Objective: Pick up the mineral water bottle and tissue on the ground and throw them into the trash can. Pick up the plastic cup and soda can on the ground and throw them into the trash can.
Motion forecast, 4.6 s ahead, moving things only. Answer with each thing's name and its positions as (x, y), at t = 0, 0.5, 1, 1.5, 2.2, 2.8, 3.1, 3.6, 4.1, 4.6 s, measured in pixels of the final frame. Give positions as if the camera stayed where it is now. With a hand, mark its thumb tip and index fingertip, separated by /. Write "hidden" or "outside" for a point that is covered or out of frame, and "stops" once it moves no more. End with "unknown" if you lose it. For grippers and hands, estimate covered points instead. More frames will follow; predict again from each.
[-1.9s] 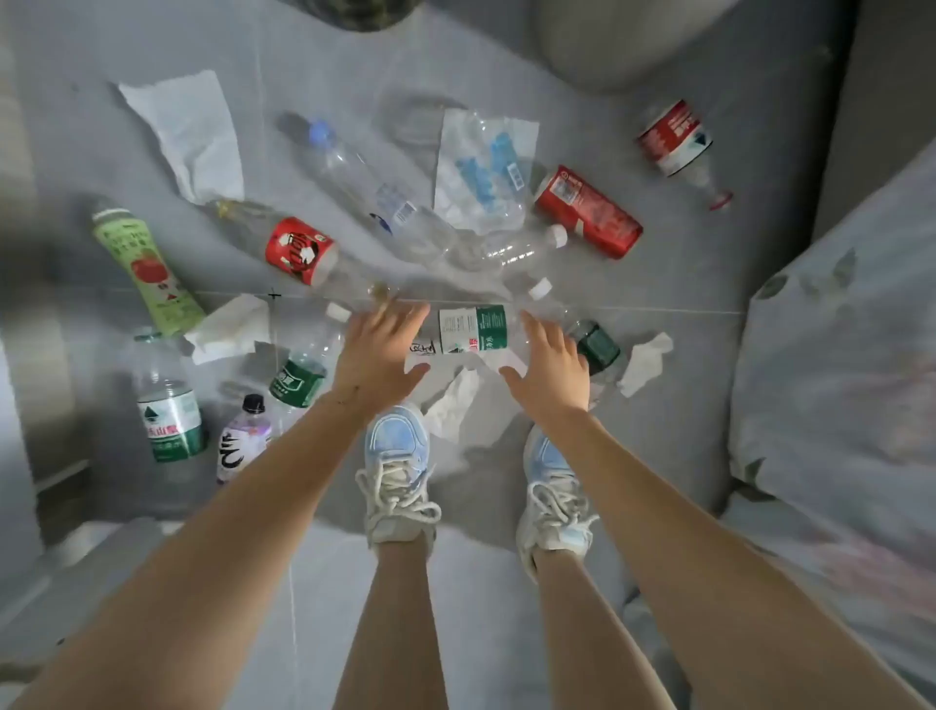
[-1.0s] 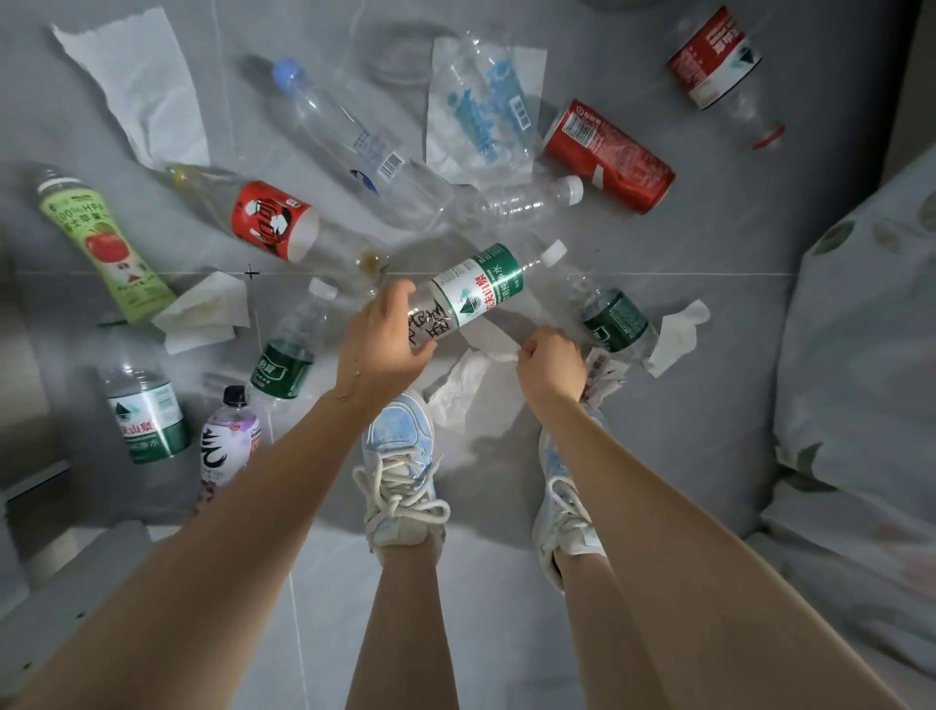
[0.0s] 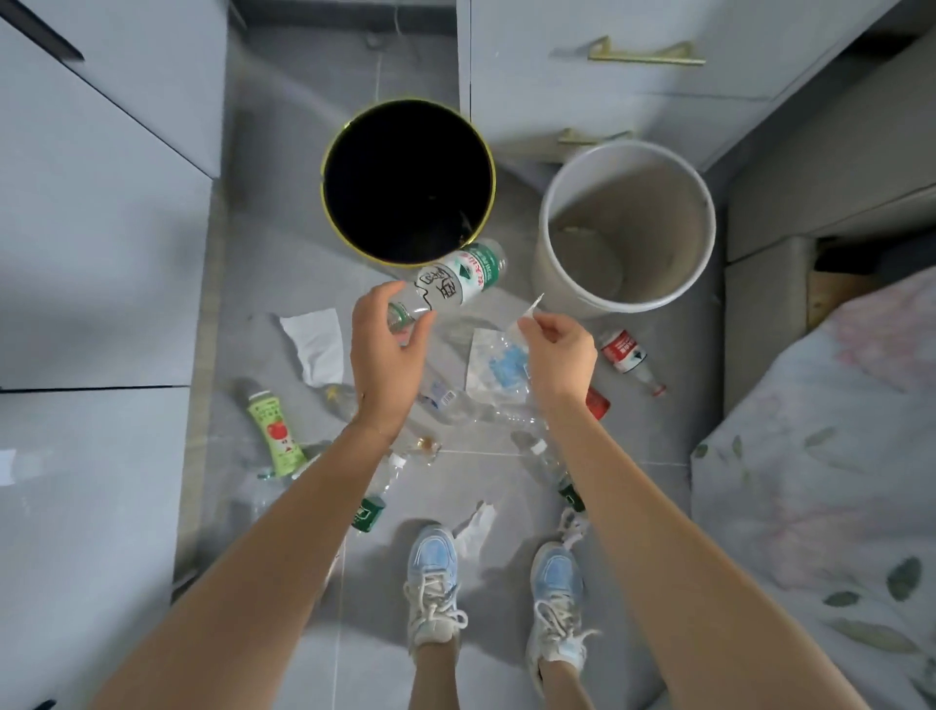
water bottle with green and white label: (450, 281) (405, 242) (433, 243) stops
small white tissue scrap: (526, 315) (494, 279) (546, 275) (608, 281) (598, 270) stops
clear plastic cup with blue print: (506, 365) (506, 365) (506, 365) (506, 365) (506, 365) (506, 365) (506, 365) (506, 355) (504, 351) (403, 239)
red soda can: (595, 403) (595, 403) (595, 403) (595, 403) (595, 403) (595, 403) (595, 403) (566, 390) (565, 365) (491, 245)
left hand: (430, 312)/(407, 285) (389, 267)/(373, 245) (444, 274)/(426, 243) (503, 305)/(491, 267) (523, 346)/(513, 303) (499, 408)/(496, 366) (516, 392)/(485, 351) (522, 367)/(481, 346) (521, 374)/(487, 322) (439, 263)/(373, 224)
right hand: (530, 320)/(527, 320) (504, 289)/(501, 288) (558, 277)/(553, 274) (628, 279)/(610, 281) (615, 342)/(638, 316) (580, 416)/(596, 394) (576, 407)/(592, 381) (571, 409)/(586, 388) (565, 385)/(590, 380) (501, 271)/(522, 265)

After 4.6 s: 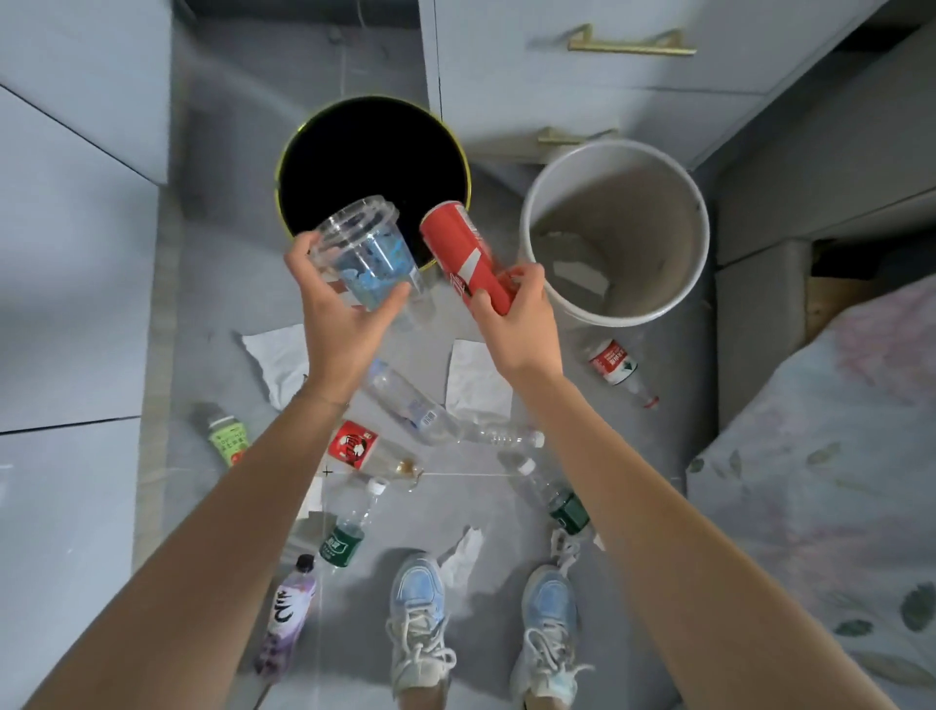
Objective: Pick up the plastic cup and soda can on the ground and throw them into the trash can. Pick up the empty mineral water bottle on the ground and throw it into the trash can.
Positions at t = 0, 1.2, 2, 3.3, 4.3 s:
clear plastic cup with blue print: (366, 255) (342, 231) (394, 249) hidden hidden
red soda can: (467, 259) (416, 232) (437, 242) (437, 242) hidden
clear bottle with blue cap: (408, 404) (408, 404) (408, 404) (439, 397) (378, 279)
small clear bottle with white cap: (502, 435) (502, 435) (502, 435) (508, 389) (408, 239)
left hand: (407, 282)/(328, 240) (353, 265)/(340, 243) (429, 407)/(399, 367) (443, 417)/(429, 380) (345, 236)/(380, 275)
right hand: (478, 290)/(503, 282) (414, 250)/(436, 208) (483, 419)/(501, 365) (498, 403)/(526, 388) (407, 261)/(433, 244)

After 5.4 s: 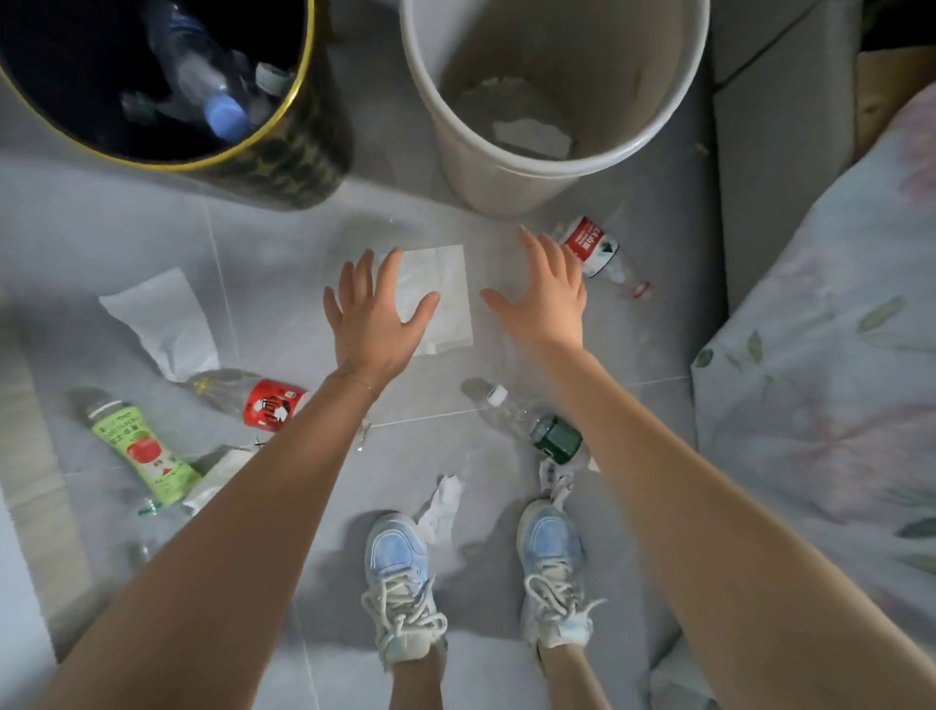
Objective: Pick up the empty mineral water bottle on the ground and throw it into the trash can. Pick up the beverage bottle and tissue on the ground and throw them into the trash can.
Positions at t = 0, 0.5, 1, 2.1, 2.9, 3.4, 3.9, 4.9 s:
square white tissue: (434, 299) (434, 299) (424, 311) (365, 343) (351, 338) (340, 184) (340, 154) (546, 80)
red-label beverage bottle with yellow neck: (273, 405) (273, 405) (273, 405) (275, 389) (264, 407) (45, 168) (83, 85) (196, 85)
left hand: (429, 294)/(394, 255) (421, 340)/(390, 297) (394, 367)/(364, 323) (262, 378)/(223, 420) (260, 408)/(203, 393) outside (81, 86)/outside (410, 79)/outside
right hand: (490, 285)/(527, 223) (482, 330)/(506, 279) (453, 329)/(459, 312) (385, 365)/(381, 361) (362, 370)/(350, 365) (303, 177)/(321, 185) (298, 128)/(311, 135) (612, 43)/(599, 42)

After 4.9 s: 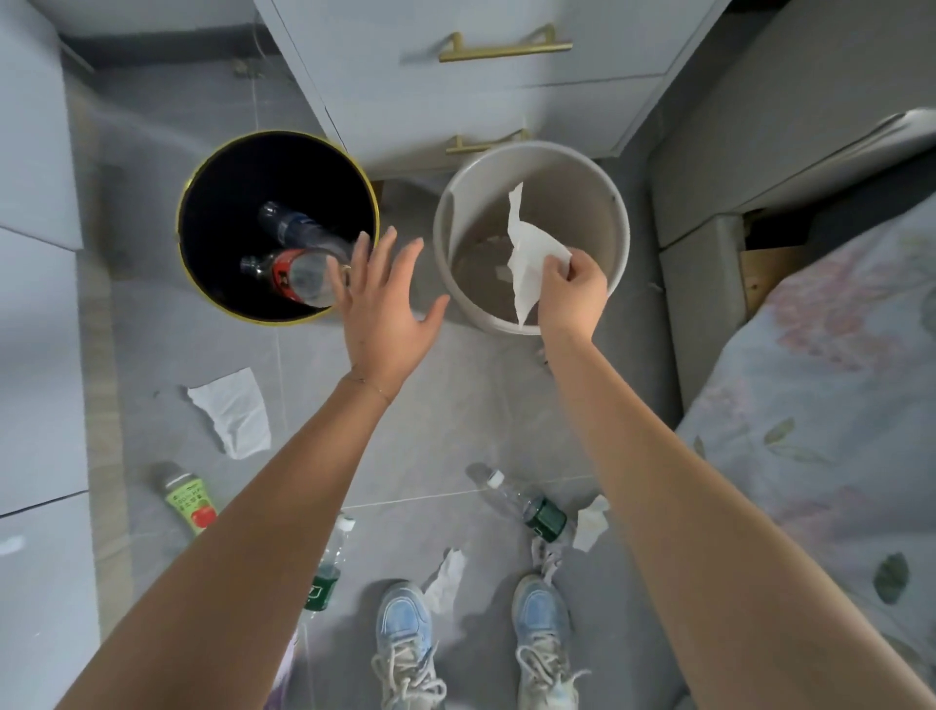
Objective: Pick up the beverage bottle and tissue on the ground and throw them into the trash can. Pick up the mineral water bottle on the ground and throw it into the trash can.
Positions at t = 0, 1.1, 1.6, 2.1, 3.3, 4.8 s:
square white tissue: (531, 256) (488, 249) stops
water bottle with red and white label: (568, 362) (568, 362) (568, 362) (595, 354) (476, 368) (299, 247)
water bottle with dark green label: (538, 514) (538, 514) (538, 514) (538, 514) (420, 408) (263, 346)
left hand: (440, 293)/(414, 245) (513, 397)/(503, 352) (513, 472)/(513, 428) (509, 518)/(534, 460) (407, 447)/(381, 415) (192, 322)/(163, 328)
right hand: (561, 274)/(551, 279) (599, 400)/(632, 354) (589, 410)/(617, 370) (590, 409)/(605, 399) (496, 405)/(507, 403) (322, 257)/(319, 224)

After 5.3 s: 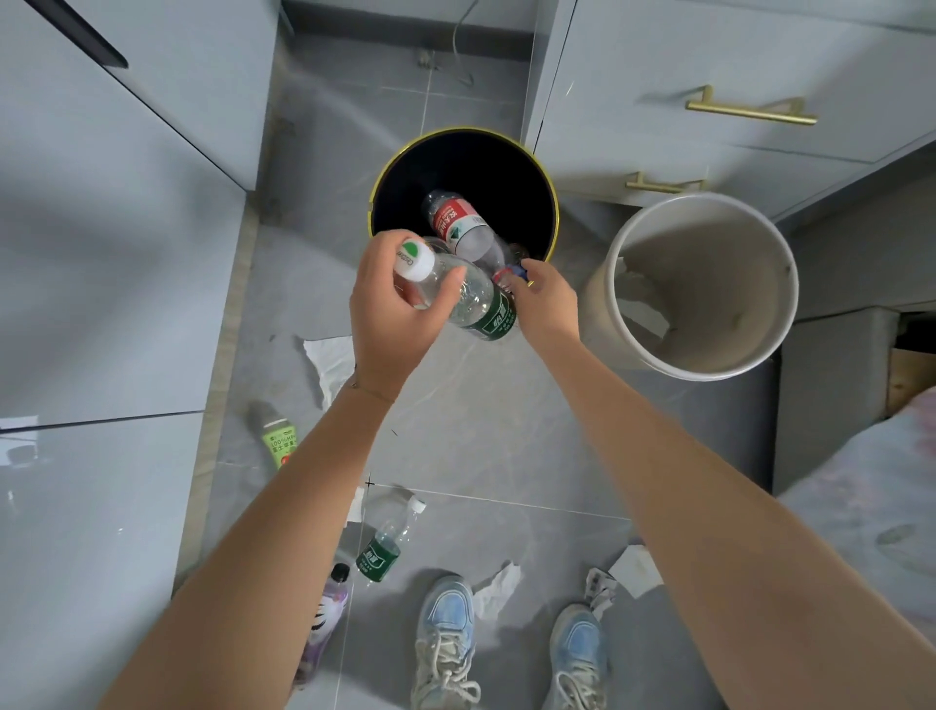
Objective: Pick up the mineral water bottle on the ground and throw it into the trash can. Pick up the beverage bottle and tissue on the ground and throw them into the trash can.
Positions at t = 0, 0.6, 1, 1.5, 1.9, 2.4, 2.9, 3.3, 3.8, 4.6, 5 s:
water bottle with dark green label: (477, 303) (406, 216) (395, 231) (392, 244) (407, 226) stops
green apple juice bottle: (281, 442) (281, 442) (281, 442) (281, 442) (281, 442) (281, 442) (281, 442) (281, 442) (290, 451) (348, 441) (411, 364)
large white tissue: (331, 367) (331, 367) (331, 367) (331, 367) (331, 367) (331, 367) (331, 367) (331, 367) (342, 370) (398, 414) (472, 377)
left hand: (456, 267)/(422, 255) (392, 235)/(382, 211) (408, 238)/(385, 216) (397, 257)/(379, 240) (396, 317)/(364, 291) (394, 412)/(362, 377) (346, 483)/(314, 453) (305, 479)/(264, 465) (294, 436)/(254, 437) (345, 434)/(303, 404) (421, 343)/(375, 316)
right hand: (516, 276)/(517, 267) (529, 281)/(539, 264) (526, 294)/(531, 281) (524, 319)/(535, 293) (498, 333)/(515, 303) (458, 409)/(478, 363) (408, 453)/(411, 403) (362, 438)/(356, 393) (362, 403)/(356, 386) (411, 401)/(417, 421) (496, 365)/(511, 385)

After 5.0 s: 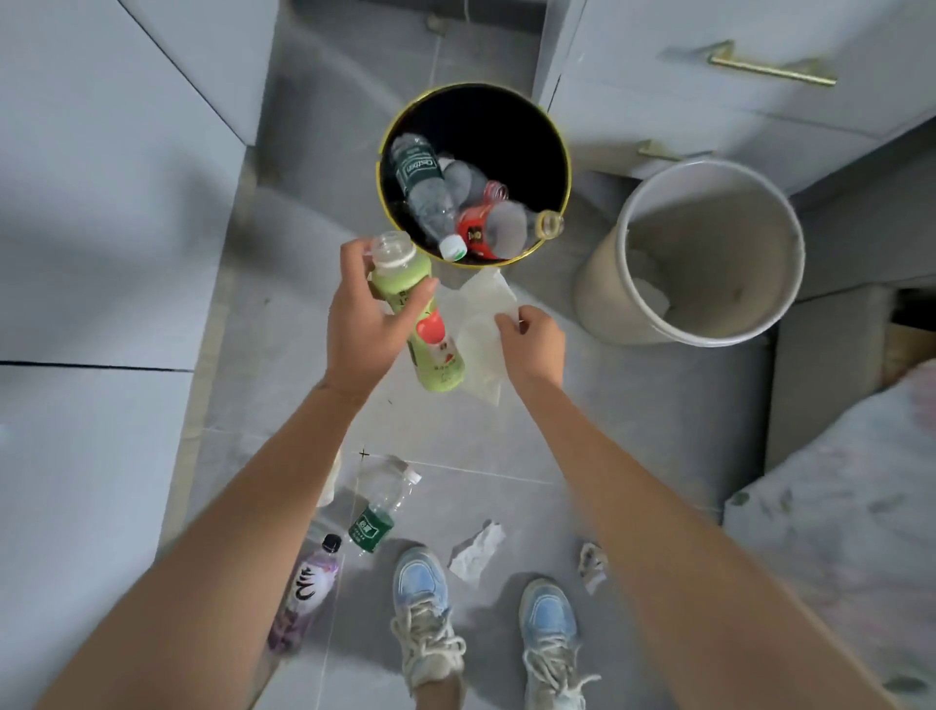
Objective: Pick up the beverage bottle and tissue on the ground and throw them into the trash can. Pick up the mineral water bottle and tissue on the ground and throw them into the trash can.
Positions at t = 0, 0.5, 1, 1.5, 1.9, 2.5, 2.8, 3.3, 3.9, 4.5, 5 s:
green apple juice bottle: (420, 313) (472, 99) (528, 178) (532, 186) (559, 197) (549, 198) (549, 198) (549, 198) hidden hidden hidden
large white tissue: (481, 331) (563, 303) (614, 295) (631, 286) (671, 257) (705, 267) (707, 270) (706, 321) hidden hidden hidden
crumpled white tissue: (477, 552) (477, 552) (477, 552) (477, 552) (477, 552) (477, 552) (477, 552) (477, 552) (477, 552) (471, 555) (477, 527)
left hand: (436, 281)/(388, 255) (483, 116)/(420, 67) (550, 176)/(535, 124) (554, 192)/(552, 156) (622, 187)/(612, 156) (634, 290)/(629, 232) (609, 325)/(606, 271) (572, 421)/(563, 362) (450, 582)/(438, 528) (399, 545)/(371, 510) (397, 512)/(376, 479)
right hand: (506, 319)/(522, 337) (582, 308)/(596, 315) (629, 306)/(644, 315) (646, 297)/(662, 306) (695, 268)/(705, 282) (742, 280)/(752, 299) (715, 286)/(705, 297) (660, 409)/(697, 360) (516, 586)/(536, 541) (480, 554)/(488, 535) (487, 526)/(489, 539)

